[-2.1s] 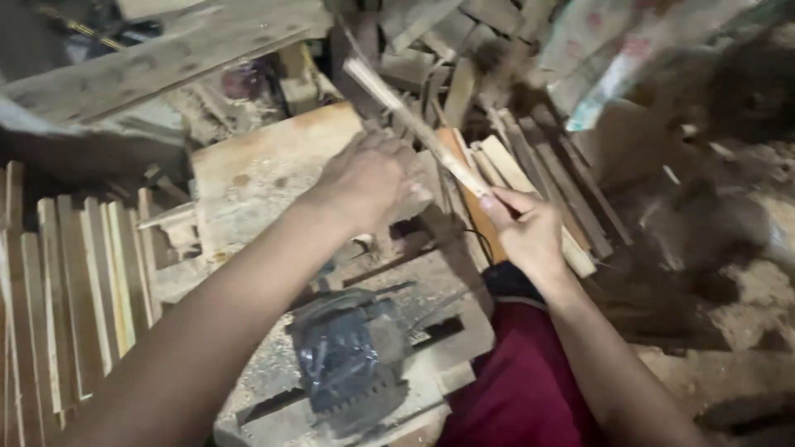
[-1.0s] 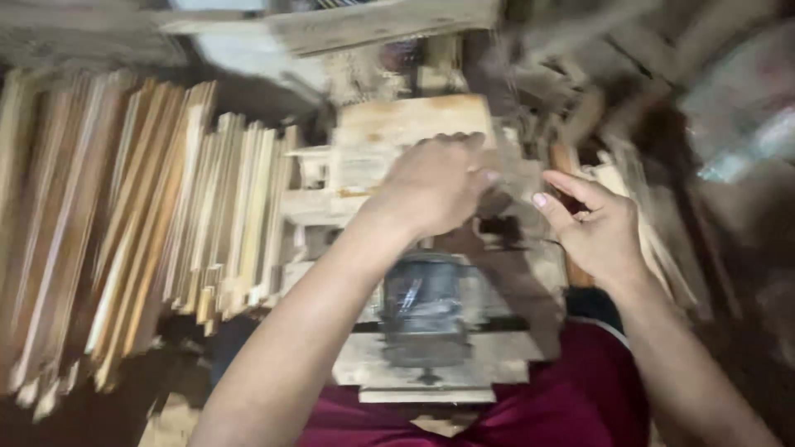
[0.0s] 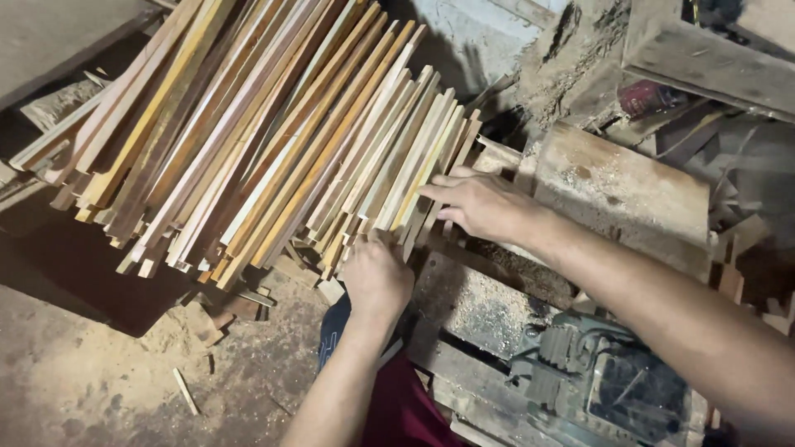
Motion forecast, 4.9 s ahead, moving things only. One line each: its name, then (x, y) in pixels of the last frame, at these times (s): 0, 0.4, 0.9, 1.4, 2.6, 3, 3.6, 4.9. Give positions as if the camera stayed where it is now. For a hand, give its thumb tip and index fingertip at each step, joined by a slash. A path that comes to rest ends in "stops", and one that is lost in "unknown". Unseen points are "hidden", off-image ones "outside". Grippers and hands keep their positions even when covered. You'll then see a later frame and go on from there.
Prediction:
pale yellow wooden strip: (421, 174) (526, 163) (704, 245) (690, 252) (704, 259) (704, 261) (706, 266) (685, 256)
left hand: (399, 254)/(385, 249) (413, 215)/(407, 208) (577, 205)/(591, 199) (579, 218)/(595, 211) (596, 221)/(605, 218) (595, 224)/(604, 221) (601, 226)/(607, 224) (589, 223)/(593, 215)
right hand: (439, 216)/(420, 195) (455, 204)/(466, 187) (651, 233)/(649, 215) (648, 244)/(660, 231) (658, 244)/(671, 238) (658, 246)/(670, 240) (658, 252)/(668, 246) (642, 242)/(650, 236)

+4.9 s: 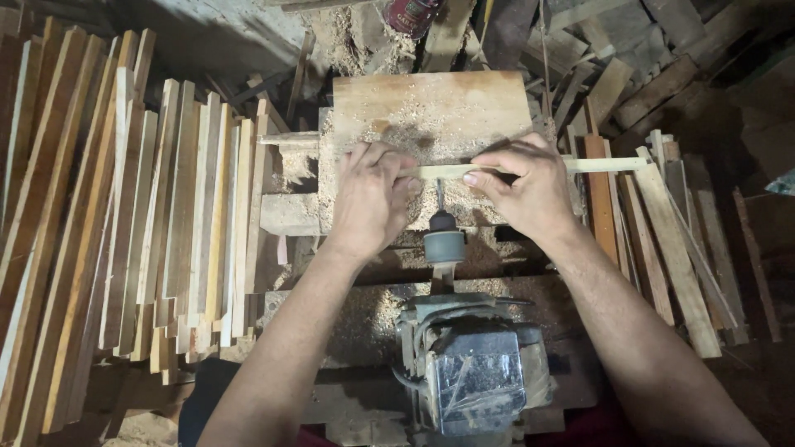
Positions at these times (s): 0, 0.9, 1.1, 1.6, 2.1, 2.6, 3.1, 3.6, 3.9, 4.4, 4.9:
pale yellow wooden strip: (523, 168) (518, 161) (502, 161) (500, 164) (499, 170) (498, 167) (480, 163) (480, 168) (481, 172) (479, 170) (459, 166)
left hand: (413, 181)/(413, 170) (403, 176)/(405, 164) (392, 185)/(392, 166) (390, 181)/(388, 172) (391, 183)/(391, 174) (390, 182)/(392, 173) (391, 182)/(392, 168) (389, 180)/(394, 172) (388, 182)/(392, 174) (391, 180)/(395, 170) (398, 181)/(400, 166)
right hand: (472, 177)/(475, 168) (467, 172)/(476, 151) (488, 171)/(498, 157) (484, 173)/(497, 162) (483, 177)/(495, 165) (480, 171)/(489, 162) (477, 170)/(490, 158) (479, 177)/(490, 165) (478, 178)/(490, 168) (473, 177)/(484, 163) (478, 173)/(492, 158)

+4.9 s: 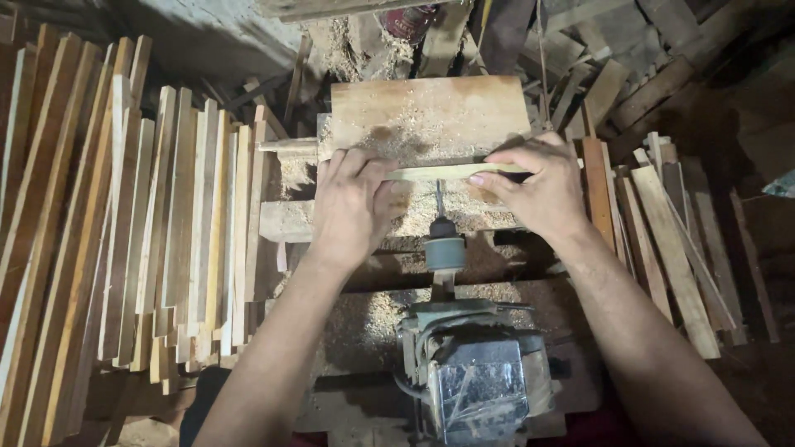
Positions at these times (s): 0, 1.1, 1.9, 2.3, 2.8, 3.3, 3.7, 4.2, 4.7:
pale yellow wooden strip: (457, 171) (455, 181) (436, 172) (435, 174) (435, 180) (433, 185) (415, 171) (409, 174) (408, 180)
left hand: (396, 187)/(398, 172) (393, 194)/(396, 183) (385, 189)/(383, 174) (382, 185)/(384, 175) (384, 189)/(385, 181) (388, 193)/(388, 187) (395, 186)/(399, 170) (391, 184)/(391, 173) (389, 187)/(390, 179)
right hand: (476, 178)/(490, 163) (477, 187)/(490, 175) (476, 180)/(491, 163) (475, 180)/(489, 166) (477, 182)/(489, 171) (474, 192)/(489, 178) (472, 175)/(481, 163) (464, 177)/(475, 166) (468, 185)/(477, 173)

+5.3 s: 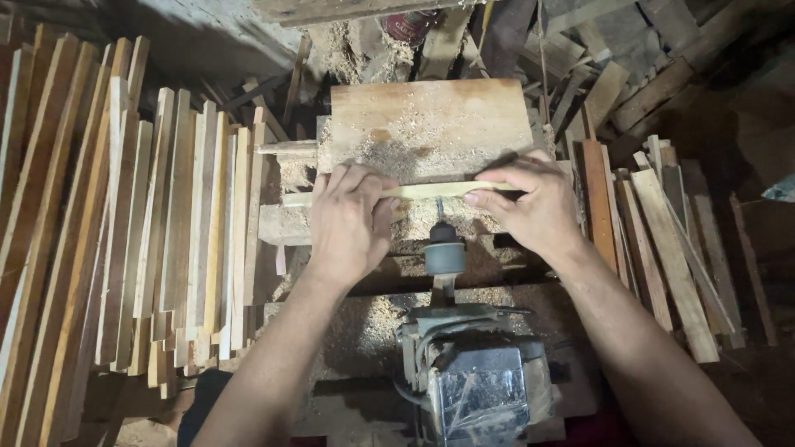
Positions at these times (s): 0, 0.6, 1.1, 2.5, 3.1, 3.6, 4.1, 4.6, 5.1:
pale yellow wooden strip: (410, 191) (388, 179) (388, 183) (371, 182) (367, 188) (366, 191) (355, 182) (345, 185) (345, 188)
left hand: (393, 200)/(393, 192) (397, 192)/(399, 179) (398, 190)/(399, 180) (394, 189)/(399, 177) (396, 191)/(400, 183) (396, 193)/(401, 187) (399, 201)/(397, 174) (396, 191)/(399, 181) (398, 192)/(401, 184)
right hand: (469, 197)/(480, 184) (466, 182)/(475, 170) (470, 184)/(475, 173) (466, 185)/(468, 169) (469, 190)/(470, 178) (470, 194)/(471, 181) (469, 187)/(469, 171) (461, 186)/(461, 173) (462, 190)/(463, 177)

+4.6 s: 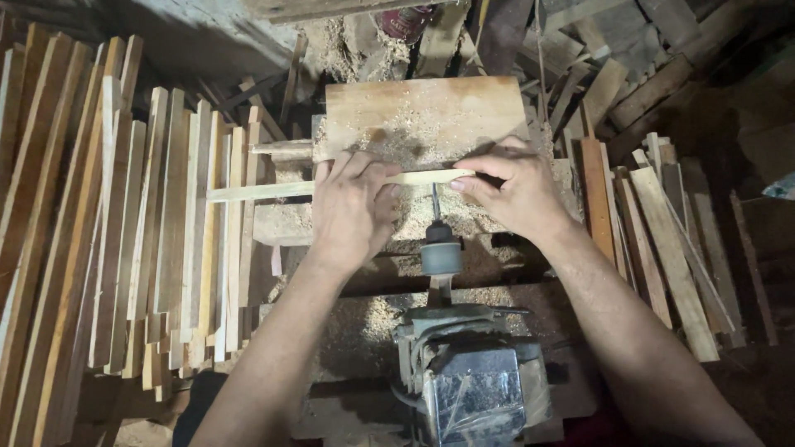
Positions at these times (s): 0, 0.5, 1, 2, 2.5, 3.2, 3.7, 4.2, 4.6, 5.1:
pale yellow wooden strip: (340, 185) (340, 189) (340, 194) (319, 188) (319, 193) (320, 195) (379, 149) (692, 216) (692, 241) (692, 241)
left hand: (392, 190)/(395, 180) (394, 192)/(397, 184) (393, 196)/(398, 187) (395, 190)/(398, 179) (395, 192)/(399, 183) (397, 199)/(402, 188) (417, 173)/(428, 159) (632, 263)/(629, 217) (665, 287)/(655, 237) (354, 252)/(346, 222)
right hand: (458, 186)/(458, 172) (459, 189)/(459, 176) (460, 191)/(459, 178) (451, 184)/(450, 172) (452, 190)/(453, 178) (456, 194)/(452, 180) (506, 203)/(504, 182) (691, 291)/(696, 288) (695, 301)/(710, 291) (544, 251)/(544, 202)

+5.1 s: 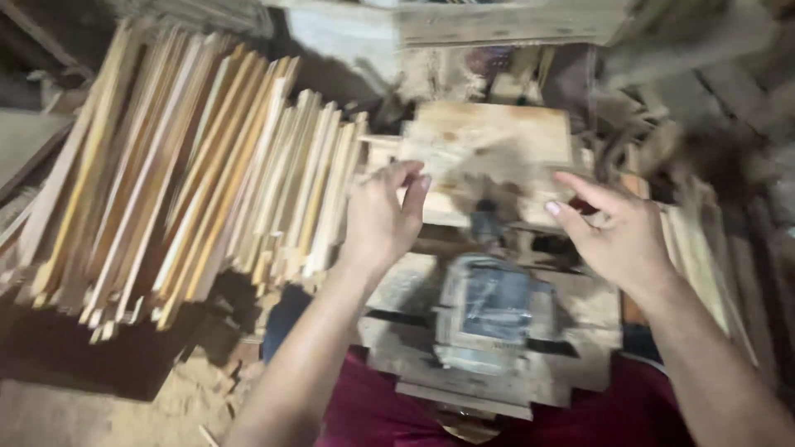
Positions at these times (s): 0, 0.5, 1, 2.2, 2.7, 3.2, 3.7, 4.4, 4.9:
whitish wooden strip: (299, 180) (299, 180) (299, 164) (344, 154) (500, 146) (564, 163) (570, 174) (574, 177) (575, 180)
left hand: (424, 180)/(422, 165) (314, 256)/(294, 251) (317, 254)/(297, 252) (278, 227)/(273, 219) (394, 169)/(395, 159) (463, 161)/(469, 150) (472, 170)/(479, 163) (476, 172)/(479, 168) (476, 174)/(480, 170)
right hand: (556, 208)/(561, 176) (350, 212)/(334, 197) (316, 226)/(310, 220) (299, 201)/(298, 185) (451, 165)/(449, 146) (536, 170)/(530, 155) (521, 177)/(527, 166) (521, 180)/(530, 172) (522, 182)/(531, 175)

